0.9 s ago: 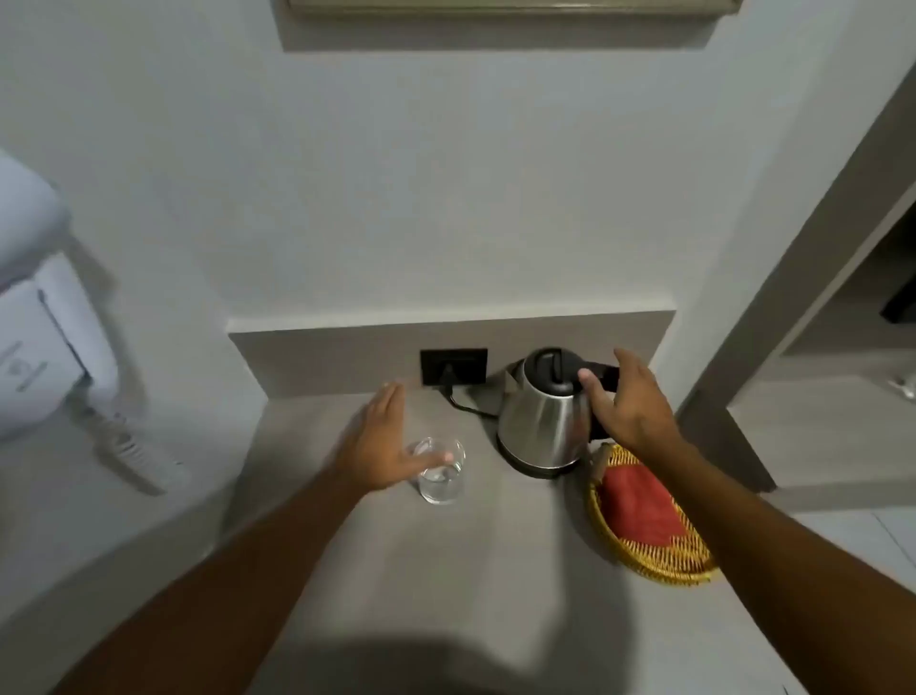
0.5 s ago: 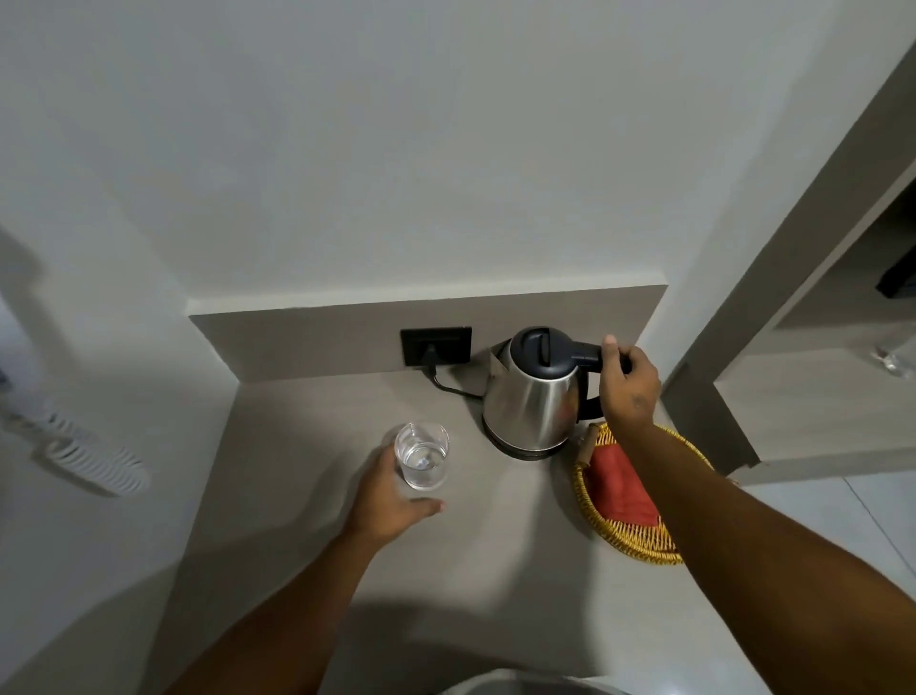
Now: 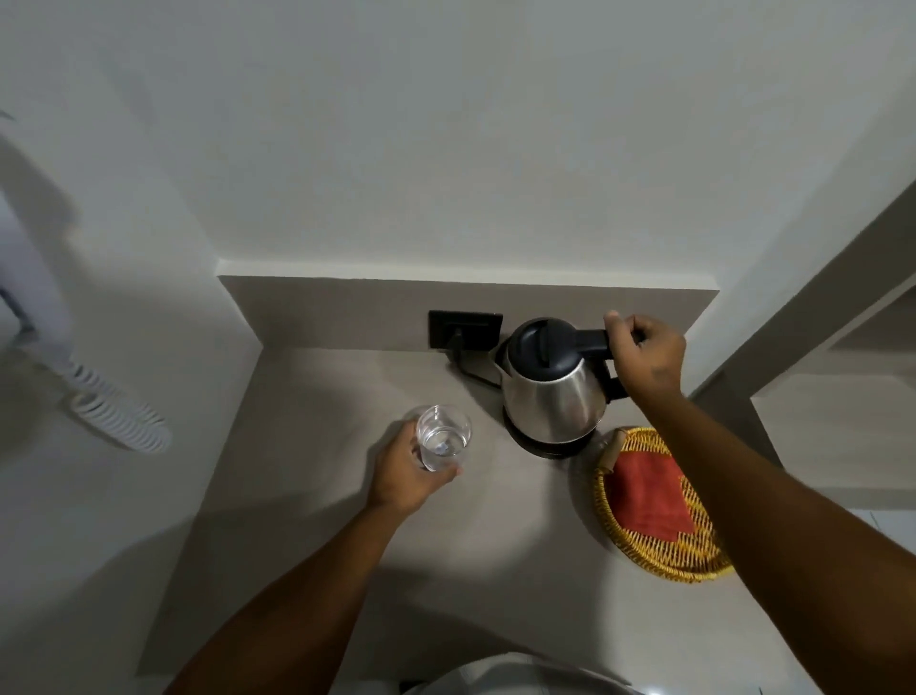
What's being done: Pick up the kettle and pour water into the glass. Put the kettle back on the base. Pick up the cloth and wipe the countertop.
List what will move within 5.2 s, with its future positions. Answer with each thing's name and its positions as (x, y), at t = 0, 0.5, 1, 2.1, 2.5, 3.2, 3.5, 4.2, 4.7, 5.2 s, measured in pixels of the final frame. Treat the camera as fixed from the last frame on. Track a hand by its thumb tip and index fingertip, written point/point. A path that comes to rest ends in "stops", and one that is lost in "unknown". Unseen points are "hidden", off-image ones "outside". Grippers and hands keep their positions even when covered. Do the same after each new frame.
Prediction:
stainless steel electric kettle: (551, 383) (517, 381) (510, 361) (513, 322) (507, 354) (557, 383) (559, 382) (561, 389) stops
red cloth: (648, 494) (648, 494) (648, 494) (648, 494) (648, 494) (648, 494) (648, 494) (648, 494) (638, 474) (650, 467)
right hand: (613, 314)/(611, 348) (470, 336)/(497, 346) (441, 339)/(476, 343) (436, 322)/(477, 323) (461, 317)/(494, 326) (640, 346)/(630, 362) (642, 343)/(634, 360) (640, 338)/(629, 361) (612, 477)/(647, 453) (623, 475)/(659, 448)

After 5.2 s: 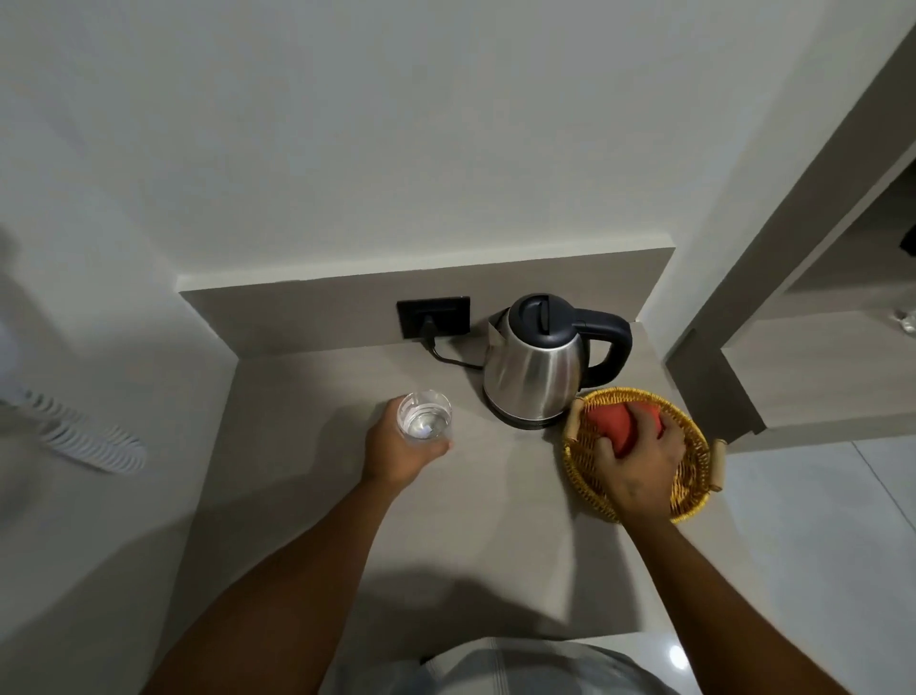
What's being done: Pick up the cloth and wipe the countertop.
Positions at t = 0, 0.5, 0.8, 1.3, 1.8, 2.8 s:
clear drinking glass: (424, 418) (387, 387) (365, 387) (368, 384) (383, 421) (412, 431)
red cloth: (623, 426) (414, 483) (425, 408) (386, 450) (457, 440) (604, 438)
left hand: (452, 445)/(418, 405) (417, 411)/(382, 372) (396, 414)/(359, 372) (398, 412)/(364, 369) (412, 446)/(380, 402) (422, 481)/(380, 432)
right hand: (600, 437)/(632, 407) (410, 521)/(400, 474) (419, 433)/(418, 400) (384, 476)/(379, 438) (446, 460)/(453, 424) (582, 432)/(618, 412)

